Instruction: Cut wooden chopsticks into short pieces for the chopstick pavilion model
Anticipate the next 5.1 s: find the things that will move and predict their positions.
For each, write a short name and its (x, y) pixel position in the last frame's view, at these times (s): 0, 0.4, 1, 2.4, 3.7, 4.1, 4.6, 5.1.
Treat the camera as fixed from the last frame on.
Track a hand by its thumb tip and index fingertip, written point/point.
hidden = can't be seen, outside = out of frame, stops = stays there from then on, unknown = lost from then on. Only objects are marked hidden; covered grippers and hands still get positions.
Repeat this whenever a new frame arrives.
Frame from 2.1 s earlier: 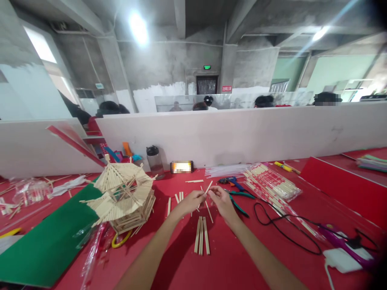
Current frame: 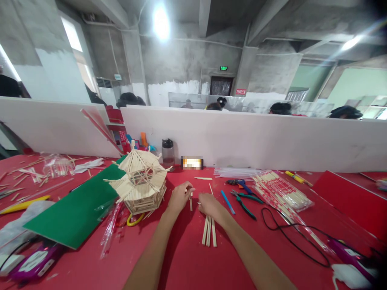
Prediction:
bunch of short chopstick pieces: (191, 195) (191, 194) (208, 197) (210, 203) (219, 191) (215, 194) (211, 195) (212, 196)
left hand: (193, 189)/(193, 191) (193, 191)/(197, 188) (209, 197)/(208, 191) (212, 210)/(213, 196) (206, 204)/(207, 206) (206, 194)/(204, 192) (210, 195)/(208, 194) (211, 200)/(211, 195)
right hand: (201, 205)/(200, 202) (201, 202)/(198, 199) (209, 195)/(210, 193) (210, 197)/(212, 192) (218, 191)/(218, 189) (214, 195)/(213, 190) stops

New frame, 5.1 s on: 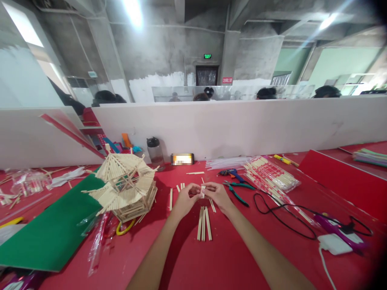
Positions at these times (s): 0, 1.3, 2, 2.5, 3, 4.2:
bunch of short chopstick pieces: (203, 191) (202, 195) (201, 196) (198, 194) (194, 199) (194, 199)
left hand: (202, 195)/(202, 191) (204, 204)/(204, 185) (206, 205)/(205, 187) (203, 202)/(202, 187) (197, 205)/(199, 193) (196, 205)/(198, 194)
right hand: (202, 191)/(202, 186) (201, 194)/(203, 186) (201, 195)/(202, 187) (201, 191)/(203, 186) (209, 198)/(208, 193) (213, 201)/(210, 199)

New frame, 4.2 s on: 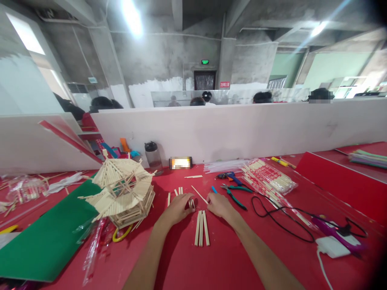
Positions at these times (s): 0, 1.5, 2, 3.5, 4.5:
left hand: (193, 209)/(196, 198) (200, 207)/(202, 188) (200, 208)/(201, 188) (196, 200)/(203, 193) (198, 197)/(200, 194)
right hand: (211, 205)/(208, 203) (199, 198)/(198, 194) (199, 198)/(198, 193) (201, 192)/(200, 191) (200, 193)/(200, 192)

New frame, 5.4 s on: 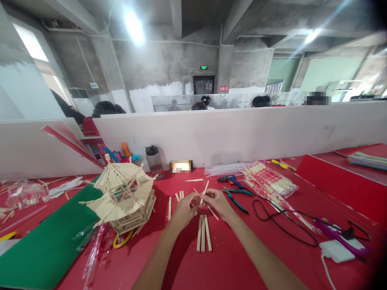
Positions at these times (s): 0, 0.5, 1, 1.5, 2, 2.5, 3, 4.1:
left hand: (199, 205)/(203, 197) (198, 205)/(202, 202) (199, 206)/(202, 200) (200, 204)/(200, 207) (203, 202)/(202, 212) (203, 204)/(201, 212) (203, 201)/(199, 202) (203, 206)/(199, 206)

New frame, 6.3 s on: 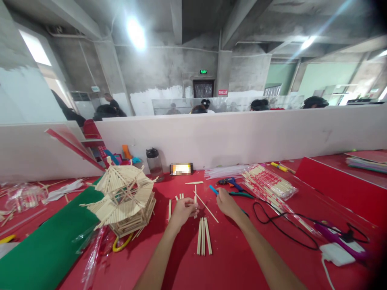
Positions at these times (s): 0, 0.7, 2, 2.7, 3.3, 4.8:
blue pen: (215, 191) (215, 189) (210, 198) (208, 199) (209, 199) (210, 194)
right hand: (219, 195)/(215, 193) (216, 191)/(213, 189) (205, 198)/(203, 197) (204, 199)/(201, 198) (205, 198)/(203, 198) (204, 204)/(203, 198)

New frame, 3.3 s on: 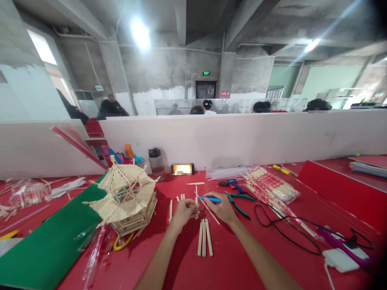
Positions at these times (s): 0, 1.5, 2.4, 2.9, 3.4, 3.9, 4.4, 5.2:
half-length wooden chopstick piece: (197, 197) (199, 197) (194, 195) (194, 194) (193, 194) (196, 194) (196, 194) (205, 203)
blue pen: (210, 200) (212, 195) (216, 193) (212, 195) (211, 195) (213, 193) (212, 204) (211, 210)
left hand: (202, 203)/(197, 206) (203, 205)/(198, 206) (198, 201)/(196, 203) (200, 202)/(198, 203) (200, 201)/(197, 204) (203, 202)/(200, 204) (201, 202)/(199, 204) (210, 213)/(206, 214)
right hand: (207, 199)/(204, 199) (205, 205)/(204, 199) (218, 187)/(212, 193) (214, 190)/(209, 195) (213, 191)/(208, 197) (207, 193)/(203, 201) (211, 201)/(212, 199) (204, 201)/(205, 202)

